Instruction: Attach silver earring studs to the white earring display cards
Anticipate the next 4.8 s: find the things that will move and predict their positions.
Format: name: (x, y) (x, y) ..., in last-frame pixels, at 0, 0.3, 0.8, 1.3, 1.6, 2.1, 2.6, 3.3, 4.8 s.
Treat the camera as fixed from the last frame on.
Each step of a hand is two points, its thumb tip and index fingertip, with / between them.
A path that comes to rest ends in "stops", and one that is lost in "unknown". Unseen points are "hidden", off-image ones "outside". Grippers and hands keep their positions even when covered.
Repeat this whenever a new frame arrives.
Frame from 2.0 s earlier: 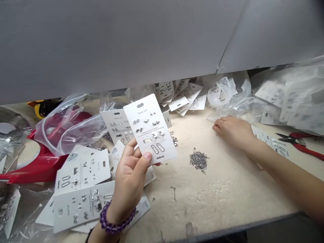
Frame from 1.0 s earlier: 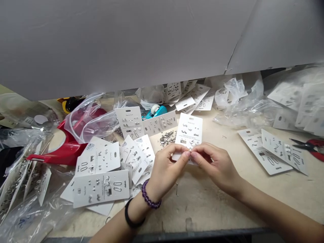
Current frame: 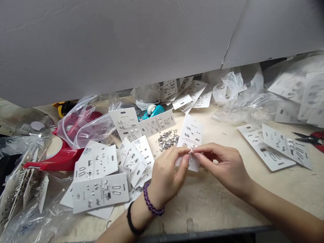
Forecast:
white earring display card: (190, 141) (194, 142) (193, 137) (199, 135) (198, 136) (202, 135) (219, 141) (221, 144) (207, 153)
left hand: (187, 158)/(189, 150) (185, 153)/(182, 141) (188, 152)/(186, 152) (187, 154)/(186, 154) (186, 153)/(185, 154) (187, 157)/(188, 156) (188, 166)/(192, 148) (189, 169)/(203, 151) (190, 163)/(192, 165)
right hand: (197, 155)/(194, 153) (202, 150)/(199, 144) (201, 152)/(195, 147) (201, 148)/(199, 147) (202, 148)/(200, 149) (202, 148)/(201, 152) (204, 152)/(199, 150) (205, 157)/(200, 153) (198, 164)/(194, 162)

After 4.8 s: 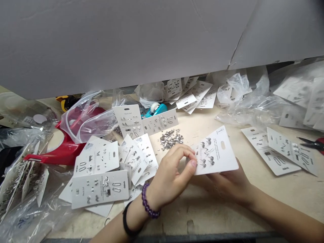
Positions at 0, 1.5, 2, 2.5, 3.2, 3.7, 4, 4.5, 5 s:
white earring display card: (212, 153) (203, 157) (185, 136) (170, 133) (177, 135) (185, 137) (188, 138) (190, 141) (174, 134)
left hand: (194, 162)/(196, 164) (195, 157)/(188, 147) (184, 152)/(186, 144) (175, 147)/(172, 137) (179, 152)/(176, 138) (183, 160)/(181, 141) (184, 163)/(181, 141) (187, 165)/(190, 149) (169, 147)/(173, 138)
right hand: (202, 164)/(198, 162) (207, 158)/(203, 161) (208, 147)/(202, 144) (197, 160)/(197, 163) (201, 146)/(205, 146) (190, 157)/(190, 157) (188, 156)/(196, 158) (188, 161)/(191, 157) (206, 145)/(202, 142)

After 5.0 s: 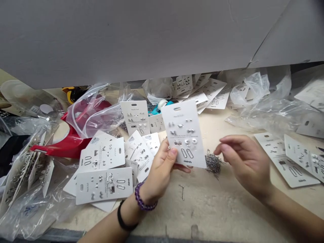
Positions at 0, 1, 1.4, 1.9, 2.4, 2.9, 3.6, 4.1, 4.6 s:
white earring display card: (184, 135) (156, 143) (172, 153) (176, 153) (178, 156) (179, 157) (191, 157) (184, 141) (185, 141)
left hand: (178, 149)/(182, 139) (168, 150)/(170, 138) (177, 155)/(181, 144) (181, 157)/(183, 149) (185, 161)/(183, 153) (185, 159)/(187, 149) (186, 158)/(192, 148) (176, 150)/(178, 143) (175, 153)/(174, 145)
right hand: (219, 150)/(215, 146) (190, 149)/(192, 154) (187, 153)/(186, 159) (187, 155)/(186, 160) (184, 156)/(183, 159) (184, 158)/(187, 161) (185, 160)/(188, 165) unknown

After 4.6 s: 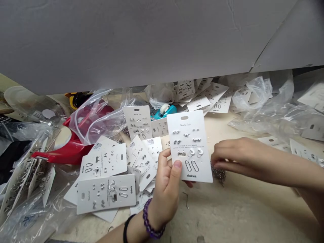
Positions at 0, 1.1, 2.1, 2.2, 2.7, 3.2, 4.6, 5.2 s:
white earring display card: (189, 146) (183, 148) (169, 156) (170, 156) (169, 155) (170, 156) (181, 162) (183, 164)
left hand: (180, 160)/(178, 151) (195, 165)/(179, 146) (172, 172)/(171, 155) (172, 172)/(171, 155) (172, 171)/(171, 154) (174, 171)/(172, 155) (189, 174)/(192, 167) (190, 179)/(190, 166)
right hand: (219, 165)/(219, 170) (199, 161)/(197, 160) (189, 159)/(193, 161) (190, 158)/(193, 161) (193, 158)/(195, 162) (192, 156)/(195, 162) (191, 172)/(187, 173) (193, 177)/(194, 180)

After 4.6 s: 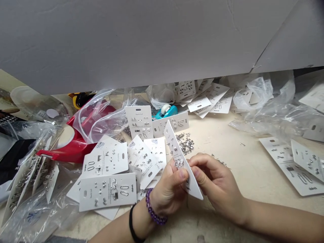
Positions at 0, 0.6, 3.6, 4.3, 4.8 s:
white earring display card: (181, 161) (183, 163) (185, 154) (183, 151) (183, 166)
left hand: (189, 172)/(192, 166) (190, 177)/(190, 166) (186, 159)/(185, 165) (185, 159)/(185, 163) (191, 168)/(187, 165)
right hand: (191, 170)/(188, 172) (193, 176)/(195, 179) (261, 123)/(265, 128) unknown

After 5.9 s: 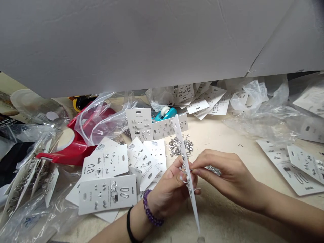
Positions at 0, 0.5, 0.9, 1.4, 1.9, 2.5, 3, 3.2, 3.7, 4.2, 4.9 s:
white earring display card: (187, 170) (199, 165) (203, 162) (188, 164) (187, 162) (189, 163) (207, 200) (203, 198) (193, 190) (193, 190) (179, 195)
left hand: (191, 175)/(189, 169) (190, 170)/(191, 169) (190, 165)/(192, 165) (191, 167)/(193, 164) (191, 168)/(193, 165) (193, 172)/(195, 165) (182, 157)/(191, 156) (186, 161)/(202, 158) (184, 159)/(192, 159) (181, 157)/(188, 156) (180, 161)/(181, 160)
right hand: (196, 172)/(191, 174) (204, 173)/(201, 180) (202, 172)/(198, 174) (200, 170)/(193, 172) (198, 171)/(195, 175) (198, 171)/(196, 177) (209, 174)/(213, 184) (208, 178)/(211, 186) (204, 177)/(200, 180) (200, 171)/(196, 172) (209, 168)/(210, 180)

